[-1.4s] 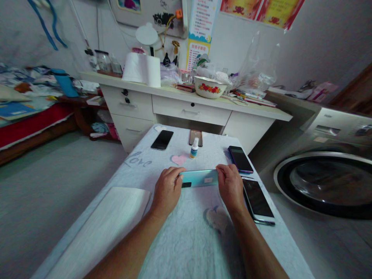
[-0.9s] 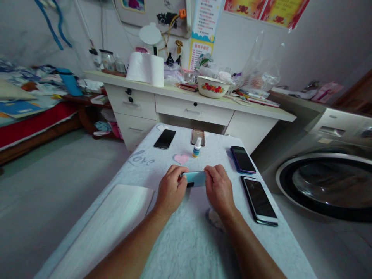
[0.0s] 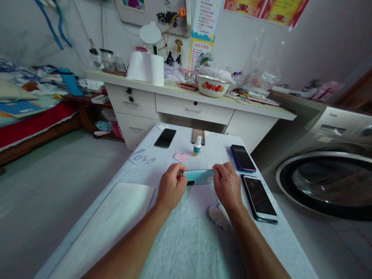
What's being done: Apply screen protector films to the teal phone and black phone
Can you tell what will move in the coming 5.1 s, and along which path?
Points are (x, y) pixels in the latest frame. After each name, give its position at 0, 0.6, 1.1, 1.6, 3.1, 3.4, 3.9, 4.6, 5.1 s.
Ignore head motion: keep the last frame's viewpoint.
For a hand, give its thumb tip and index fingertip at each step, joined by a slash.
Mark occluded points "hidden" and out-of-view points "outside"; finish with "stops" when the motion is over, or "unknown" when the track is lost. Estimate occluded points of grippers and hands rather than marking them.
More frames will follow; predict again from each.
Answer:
left hand: (183, 176)/(187, 173) (182, 178)/(184, 166) (182, 177)/(184, 165) (183, 179)/(184, 166) (183, 178)/(183, 162) (182, 178)/(183, 162) (183, 179)/(183, 162) (184, 180)/(187, 176) (184, 179)/(186, 176)
right hand: (217, 169)/(212, 169) (197, 173)/(192, 173) (185, 177)/(182, 173) (199, 175)/(195, 175) (200, 175)/(196, 175) (189, 176)/(187, 176) (190, 175)/(187, 176) (208, 173)/(202, 174) (222, 171)/(216, 172)

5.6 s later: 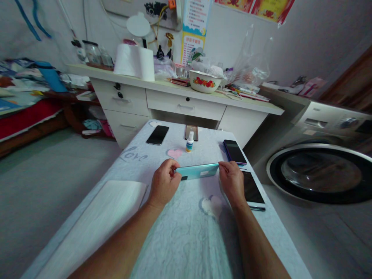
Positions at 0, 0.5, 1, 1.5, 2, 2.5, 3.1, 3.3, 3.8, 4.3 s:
right hand: (222, 166)/(217, 165) (219, 165)/(216, 164) (217, 169)/(214, 167) (219, 174)/(213, 176) (219, 167)/(216, 164) (218, 174)/(212, 175) (219, 166)/(217, 164) (218, 165)/(217, 163) (218, 172)/(212, 171) (217, 169)/(214, 167)

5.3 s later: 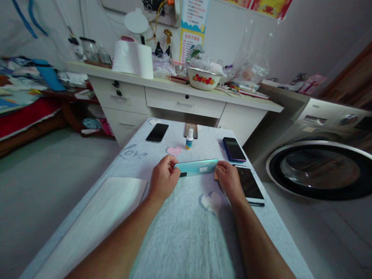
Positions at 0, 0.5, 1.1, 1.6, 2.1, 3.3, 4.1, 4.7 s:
teal phone: (196, 167) (197, 166) (198, 166) (200, 164) (203, 162) (193, 165) (189, 164) (190, 162)
small orange wipe: (216, 175) (217, 173) (219, 173) (222, 170) (224, 165) (208, 156) (200, 161) (200, 162)
left hand: (176, 169)/(177, 166) (178, 168)/(179, 164) (178, 168)/(181, 166) (179, 167)/(181, 164) (182, 168)/(184, 165) (190, 171)/(187, 165) (189, 172)/(191, 167) (188, 171)/(191, 168)
right hand: (217, 167)/(213, 167) (218, 164)/(215, 163) (220, 162)/(219, 160) (226, 160)/(223, 157) (228, 158)/(224, 153) (210, 166)/(203, 158) (202, 172)/(195, 162) (202, 172)/(195, 162)

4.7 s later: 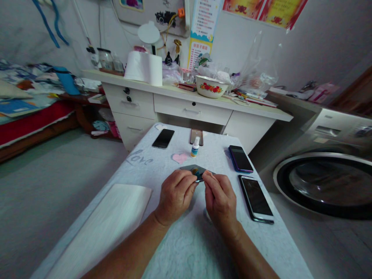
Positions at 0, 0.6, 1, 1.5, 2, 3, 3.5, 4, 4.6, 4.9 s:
teal phone: (196, 174) (197, 172) (196, 171) (197, 171) (197, 170) (203, 175) (208, 180) stops
small orange wipe: (207, 174) (210, 171) (201, 173) (208, 171) (201, 175) (217, 170) (215, 171) (197, 179) (205, 176) (201, 177)
left hand: (195, 183)/(197, 179) (194, 181)/(195, 176) (194, 181)/(196, 177) (193, 181)/(195, 178) (194, 182)/(197, 179) (192, 183)/(194, 179) (196, 187)/(198, 186) (194, 190)/(196, 190) stops
right hand: (208, 184)/(201, 174) (214, 181)/(207, 171) (203, 187)/(197, 174) (212, 182)/(206, 173) (206, 188)/(199, 179) (221, 178)/(217, 172) (217, 182)/(213, 172) (201, 187)/(194, 181) (208, 181)/(202, 176) (204, 184)/(197, 178)

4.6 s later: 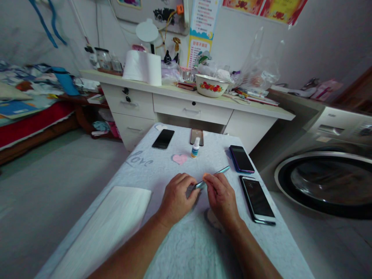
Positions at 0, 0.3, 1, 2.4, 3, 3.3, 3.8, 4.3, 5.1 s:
small orange wipe: (205, 177) (202, 179) (201, 184) (202, 182) stops
right hand: (208, 182)/(203, 178) (205, 186)/(198, 180) (203, 186)/(198, 175) (205, 185)/(199, 181) (200, 188)/(200, 182) (206, 185)/(201, 182) stops

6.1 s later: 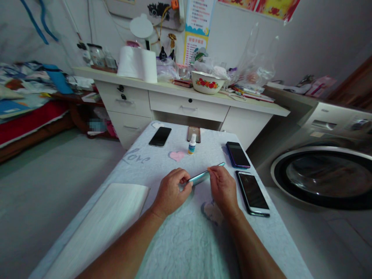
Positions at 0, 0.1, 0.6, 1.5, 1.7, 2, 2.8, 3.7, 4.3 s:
small orange wipe: (209, 170) (209, 170) (199, 175) (202, 173) stops
right hand: (212, 171)/(208, 171) (212, 171)/(209, 171) (201, 180)/(197, 177) (203, 177)/(200, 176) stops

